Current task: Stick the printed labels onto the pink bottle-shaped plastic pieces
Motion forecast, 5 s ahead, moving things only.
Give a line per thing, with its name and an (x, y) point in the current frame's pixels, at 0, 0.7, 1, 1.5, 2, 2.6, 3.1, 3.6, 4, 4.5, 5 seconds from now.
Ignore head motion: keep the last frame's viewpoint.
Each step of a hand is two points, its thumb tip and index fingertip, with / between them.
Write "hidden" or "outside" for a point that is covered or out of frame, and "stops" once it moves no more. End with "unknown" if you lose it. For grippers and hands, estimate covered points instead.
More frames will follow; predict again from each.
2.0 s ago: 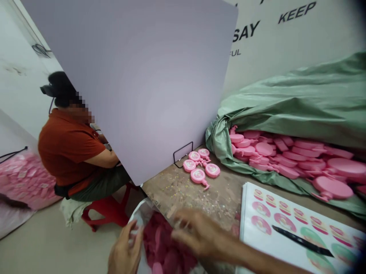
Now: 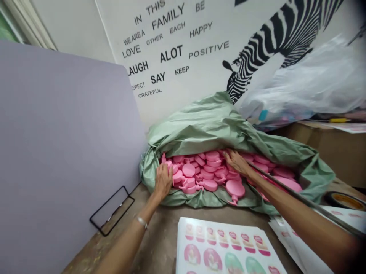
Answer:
black craft knife: outside outside outside outside (246, 257) outside (223, 268) (216, 273) outside outside outside
pink bottle-shaped plastic piece: hidden (187, 221) outside outside outside outside outside outside outside stops
heap of unlabelled pink pieces: (200, 172) (204, 193) (205, 203) (207, 209) stops
left hand: (170, 167)/(170, 163) (186, 180)/(183, 180) (180, 196)/(178, 188) outside outside/(183, 271) outside outside unknown
right hand: (221, 153)/(222, 149) (201, 167)/(199, 164) (216, 179)/(212, 173) outside (244, 269)/(241, 254) outside (219, 270)/outside outside/(211, 273) outside outside outside

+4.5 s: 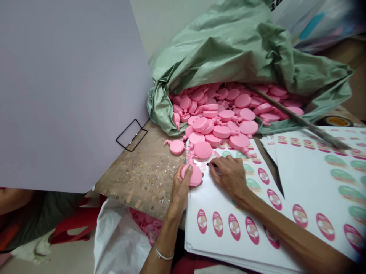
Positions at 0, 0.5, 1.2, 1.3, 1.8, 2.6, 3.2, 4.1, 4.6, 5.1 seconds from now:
black craft knife: (213, 165) (214, 166) (215, 164) (215, 165) (216, 164) (215, 163) (221, 168) (232, 178) stops
pink bottle-shaped plastic piece: (192, 175) (192, 175) (192, 175) (192, 175) (192, 175) (194, 178) (204, 188) (211, 186) stops
pink bottle-shaped plastic piece: (202, 150) (202, 150) (202, 150) (202, 150) (202, 150) (202, 150) (201, 152) (198, 156) stops
left hand: (193, 167)/(193, 165) (193, 166)/(193, 164) (192, 167)/(192, 166) (192, 167)/(193, 165) (192, 167)/(192, 165) (196, 171)/(196, 168) (213, 188)/(207, 178) (197, 171)/(212, 171) stops

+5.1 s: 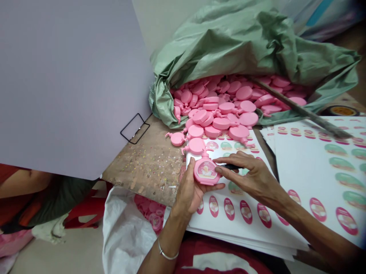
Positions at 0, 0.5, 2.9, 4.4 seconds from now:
black craft knife: (229, 167) (229, 166) (213, 140) (219, 169)
pink bottle-shaped plastic piece: (207, 170) (206, 170) (187, 170) (206, 177)
round pink printed label: (207, 170) (207, 170) (187, 170) (205, 176)
left hand: (194, 157)/(210, 158) (189, 156)/(209, 158) (174, 158)/(191, 159) (194, 161)/(208, 161)
right hand: (216, 167)/(213, 163) (215, 166)/(212, 162) (203, 141)/(209, 138) (214, 169)/(213, 168)

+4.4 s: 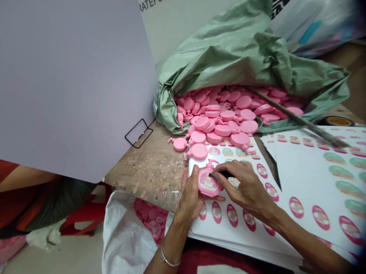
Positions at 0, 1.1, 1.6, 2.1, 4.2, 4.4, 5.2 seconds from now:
black craft knife: (222, 174) (226, 174) (224, 171) (233, 168) (239, 158) stops
pink bottle-shaped plastic piece: (209, 182) (214, 176) (213, 183) (208, 178) (216, 179) (216, 179) (214, 177)
round pink printed label: (209, 181) (213, 175) (213, 183) (208, 177) (217, 180) stops
left hand: (198, 165)/(211, 166) (206, 161)/(218, 161) (209, 166)/(219, 166) (201, 163)/(206, 164) (205, 168)/(210, 165) (205, 163)/(214, 163) (197, 159)/(214, 160)
right hand: (217, 173)/(216, 173) (224, 171)/(215, 168) (217, 172)/(221, 178) (225, 167)/(224, 146) (218, 176)/(226, 180) (218, 175)/(227, 177) (217, 175)/(223, 178)

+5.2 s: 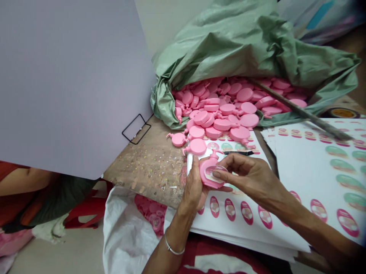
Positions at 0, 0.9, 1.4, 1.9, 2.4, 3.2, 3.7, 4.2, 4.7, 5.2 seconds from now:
pink bottle-shaped plastic piece: (212, 172) (210, 172) (211, 172) (211, 172) (210, 170) (211, 169) (211, 170) (207, 168) (185, 165) (165, 155)
round pink printed label: (214, 174) (212, 173) (213, 174) (213, 174) (212, 172) (211, 169) (211, 170) (207, 168) (185, 165) (165, 155)
left hand: (195, 154)/(212, 155) (194, 155)/(213, 156) (193, 155)/(213, 155) (193, 155)/(214, 156) (198, 158)/(208, 155) (215, 170)/(215, 161) (218, 179)/(213, 159) (214, 179)/(210, 159) (175, 155)/(187, 156) (161, 150)/(158, 147)
right hand: (214, 171)/(221, 174) (210, 171)/(217, 175) (210, 171)/(218, 175) (211, 172)/(219, 175) (214, 169)/(217, 174) (227, 157)/(237, 128) (226, 151)/(221, 145) (222, 148)/(217, 147) (204, 141)/(203, 137) (233, 149)/(231, 146)

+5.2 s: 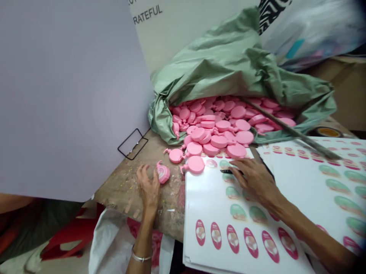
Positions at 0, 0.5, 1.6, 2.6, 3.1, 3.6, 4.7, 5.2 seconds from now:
black craft knife: (233, 172) (240, 169) (237, 163) (224, 160) (224, 161) (236, 162) (238, 180) (237, 178)
pink bottle-shaped plastic piece: (196, 164) (197, 164) (197, 172) (204, 169) (205, 169) (203, 171) (210, 176) (210, 176)
round pink printed label: (212, 164) (212, 164) (212, 164) (212, 164) (213, 164) (214, 164) (212, 176) (211, 176)
left hand: (159, 169)/(155, 165) (197, 169)/(193, 158) (200, 164)/(199, 163) (208, 162)/(204, 159) (209, 163)/(206, 161) (193, 156)/(202, 156) (194, 162)/(210, 161) (193, 161)/(210, 160)
right hand: (232, 168)/(229, 164) (240, 171)/(236, 168) (228, 162)/(224, 162) (221, 161)/(221, 162) (217, 161)/(220, 162) (223, 160)/(221, 158) (222, 174)/(217, 169) (222, 174)/(218, 168)

